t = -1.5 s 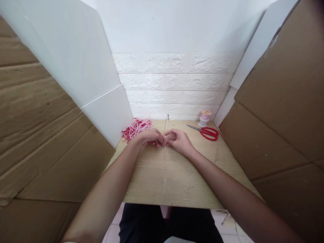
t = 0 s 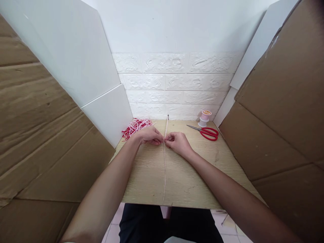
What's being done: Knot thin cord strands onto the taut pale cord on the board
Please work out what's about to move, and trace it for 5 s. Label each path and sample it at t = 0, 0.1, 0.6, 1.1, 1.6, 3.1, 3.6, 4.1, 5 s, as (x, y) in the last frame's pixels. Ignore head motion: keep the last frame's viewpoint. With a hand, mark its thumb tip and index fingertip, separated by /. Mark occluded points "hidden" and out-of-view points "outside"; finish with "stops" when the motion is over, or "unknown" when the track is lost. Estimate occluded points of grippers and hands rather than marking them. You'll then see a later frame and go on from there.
left hand: (166, 142)/(164, 141) (166, 142)/(164, 141) (163, 140)/(164, 140) (164, 141)/(159, 144) (159, 145)/(155, 146) (161, 140)/(157, 143) (160, 141)/(157, 144) (162, 138)/(167, 137) (166, 143)/(166, 143)
right hand: (166, 142)/(165, 143) (167, 142)/(165, 142) (168, 143)/(166, 142) (166, 142)/(166, 141) (174, 142)/(169, 138) (171, 141)/(173, 143) stops

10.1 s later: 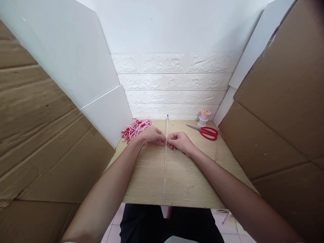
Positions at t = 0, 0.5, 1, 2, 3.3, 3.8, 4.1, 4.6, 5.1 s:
left hand: (167, 142)/(165, 141) (167, 142)/(166, 139) (167, 143)/(167, 141) (166, 143)/(160, 147) (158, 139)/(155, 141) (158, 140)/(155, 143) (157, 141)/(155, 144) (160, 139)/(161, 140) (166, 142)/(167, 141)
right hand: (168, 143)/(168, 144) (168, 143)/(168, 143) (167, 143)/(167, 143) (167, 143)/(168, 143) (175, 141)/(177, 141) (175, 140)/(177, 141) (174, 140)/(177, 141) (173, 140)/(172, 138) (168, 140)/(168, 135)

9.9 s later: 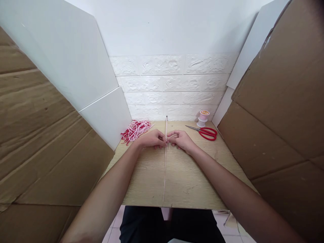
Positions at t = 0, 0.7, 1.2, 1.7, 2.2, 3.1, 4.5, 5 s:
left hand: (169, 147)/(165, 147) (168, 147)/(165, 147) (167, 142)/(165, 142) (167, 144)/(164, 146) (165, 147)/(165, 147) (165, 143)/(165, 143) (165, 145)/(165, 139) (168, 143)/(163, 145)
right hand: (167, 140)/(168, 137) (167, 143)/(167, 139) (167, 143)/(167, 138) (166, 142)/(166, 138) (166, 141)/(166, 138) (165, 143)/(166, 142) stops

